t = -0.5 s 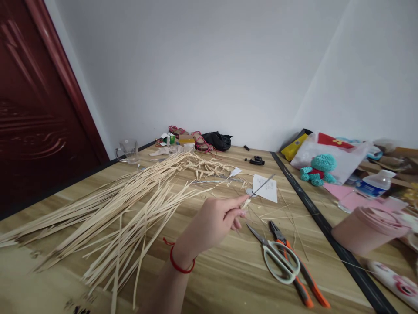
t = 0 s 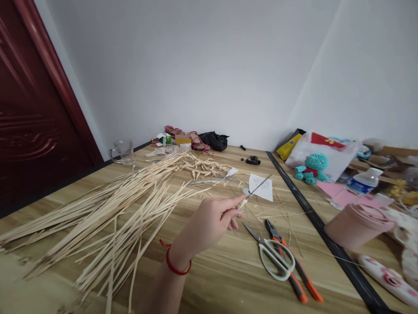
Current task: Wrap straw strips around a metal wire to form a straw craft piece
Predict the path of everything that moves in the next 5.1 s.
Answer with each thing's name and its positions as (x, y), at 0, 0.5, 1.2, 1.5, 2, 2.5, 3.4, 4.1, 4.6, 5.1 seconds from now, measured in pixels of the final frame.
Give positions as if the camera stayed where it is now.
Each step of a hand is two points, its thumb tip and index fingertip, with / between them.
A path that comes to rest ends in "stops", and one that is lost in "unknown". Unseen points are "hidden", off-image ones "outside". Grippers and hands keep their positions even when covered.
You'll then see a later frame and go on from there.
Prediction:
metal wire with straw wrapping: (242, 204) (251, 206) (256, 216) (256, 214) (257, 213) (256, 220) (252, 214) stops
left hand: (236, 211)/(248, 196) (246, 216)/(256, 203) (257, 214)/(253, 223) (253, 209)/(249, 222) (252, 210)/(253, 217) (247, 206)/(248, 216) (247, 200)/(244, 218) (250, 202)/(246, 218) (249, 200)/(248, 221) (251, 204)/(252, 218)

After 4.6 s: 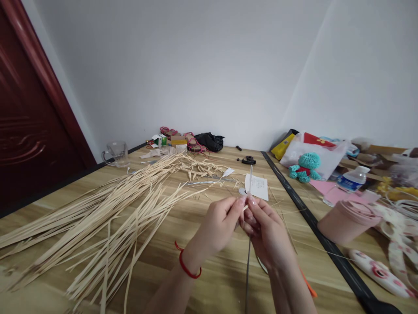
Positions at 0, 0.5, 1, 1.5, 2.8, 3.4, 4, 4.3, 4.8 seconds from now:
metal wire with straw wrapping: (250, 214) (247, 213) (251, 213) (249, 209) (235, 214) (235, 214) (237, 213) (235, 210) (239, 209)
left hand: (244, 201)/(243, 221) (245, 204)/(246, 219) (249, 209)/(249, 223) (244, 203)/(244, 220) (231, 196)/(233, 215) (230, 198)/(234, 215) (232, 197)/(237, 207) (228, 195)/(239, 206) (240, 203)/(243, 210)
right hand: (249, 198)/(249, 209) (246, 200)/(248, 211) (252, 199)/(249, 210) (256, 203)/(248, 203) (230, 214)/(226, 211) (228, 214)/(225, 214) (229, 212)/(229, 215) (230, 211)/(230, 218) (233, 210)/(234, 214)

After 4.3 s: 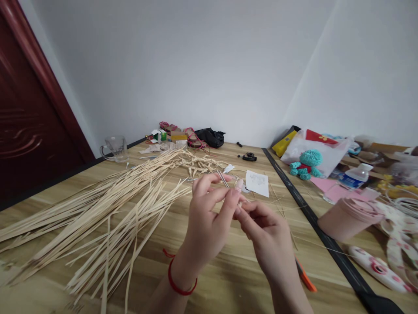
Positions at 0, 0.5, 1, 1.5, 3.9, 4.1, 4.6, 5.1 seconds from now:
metal wire with straw wrapping: (241, 207) (244, 206) (238, 202) (234, 205) (215, 258) (209, 260) (203, 264) (211, 266)
white-handled scissors: (260, 255) (260, 255) (260, 255) (260, 255) (260, 255) (264, 248) (251, 244) (236, 266)
left hand: (234, 192)/(245, 204) (246, 200)/(248, 207) (214, 174)/(235, 185) (231, 184)/(236, 195) (222, 224)/(224, 231) (221, 231)/(223, 235) (214, 231)/(220, 230) (217, 233)/(224, 234)
right hand: (235, 208)/(235, 215) (238, 207)/(239, 211) (237, 207)/(232, 215) (231, 206)/(228, 209) (273, 252)/(271, 242) (269, 249)/(267, 239) (249, 246)/(258, 229) (233, 276)/(236, 253)

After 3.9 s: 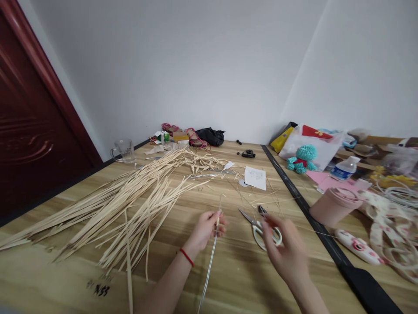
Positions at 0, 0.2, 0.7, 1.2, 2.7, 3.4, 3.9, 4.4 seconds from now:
metal wire with straw wrapping: (216, 237) (212, 240) (207, 244) (213, 245) (212, 247) (212, 246) stops
white-handled scissors: (258, 228) (255, 228) (240, 221) (229, 237) (229, 236) (227, 236) (229, 234) (251, 225)
left hand: (221, 211)/(223, 216) (221, 217)/(223, 221) (215, 218)/(220, 218) (217, 219)/(224, 220) (209, 213)/(224, 219) (209, 212)/(223, 219) (211, 214)/(223, 219) (216, 216)/(225, 218)
right hand: (262, 230)/(261, 222) (262, 232)/(261, 224) (243, 228)/(252, 215) (231, 251)/(234, 235) (234, 250)/(234, 236) (233, 251)/(233, 238) (234, 246)/(236, 235) (259, 233)/(263, 225)

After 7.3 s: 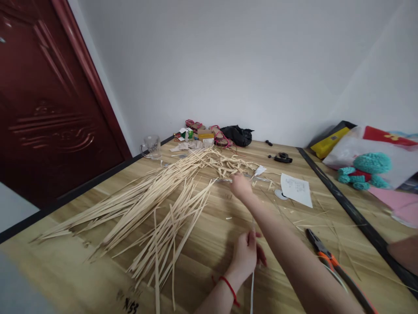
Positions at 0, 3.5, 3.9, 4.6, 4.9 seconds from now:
metal wire with straw wrapping: (253, 262) hidden (251, 264) (255, 267) (258, 269)
long straw strip: hidden (238, 184) (318, 289) outside outside
right hand: (232, 184)/(228, 182) (263, 160)/(265, 159) (304, 230)/(299, 228) (282, 269)/(273, 268) (283, 265)/(276, 266)

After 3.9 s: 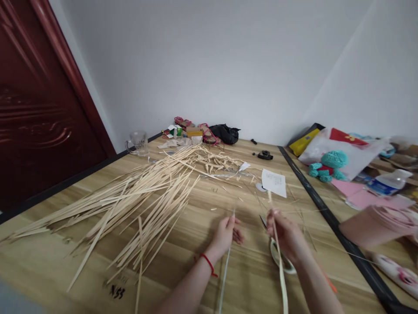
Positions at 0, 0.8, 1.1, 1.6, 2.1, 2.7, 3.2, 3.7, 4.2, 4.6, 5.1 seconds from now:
metal wire with straw wrapping: (230, 246) (233, 248) (236, 249) (237, 249) (241, 251) (244, 255) stops
long straw strip: (280, 257) (261, 280) (274, 285) (277, 284) (278, 289) (280, 292) (281, 292) (283, 292) (283, 293) (285, 293) (279, 290)
left hand: (234, 215)/(240, 224) (240, 219)/(246, 226) (244, 223)/(250, 230) (246, 225)/(251, 229) (248, 230)/(255, 232) (250, 233)/(256, 240) stops
right hand: (272, 212)/(269, 212) (254, 246)/(248, 247) (255, 243)/(250, 245) (257, 241)/(253, 243) (256, 244)/(253, 248) (255, 243)/(251, 247) stops

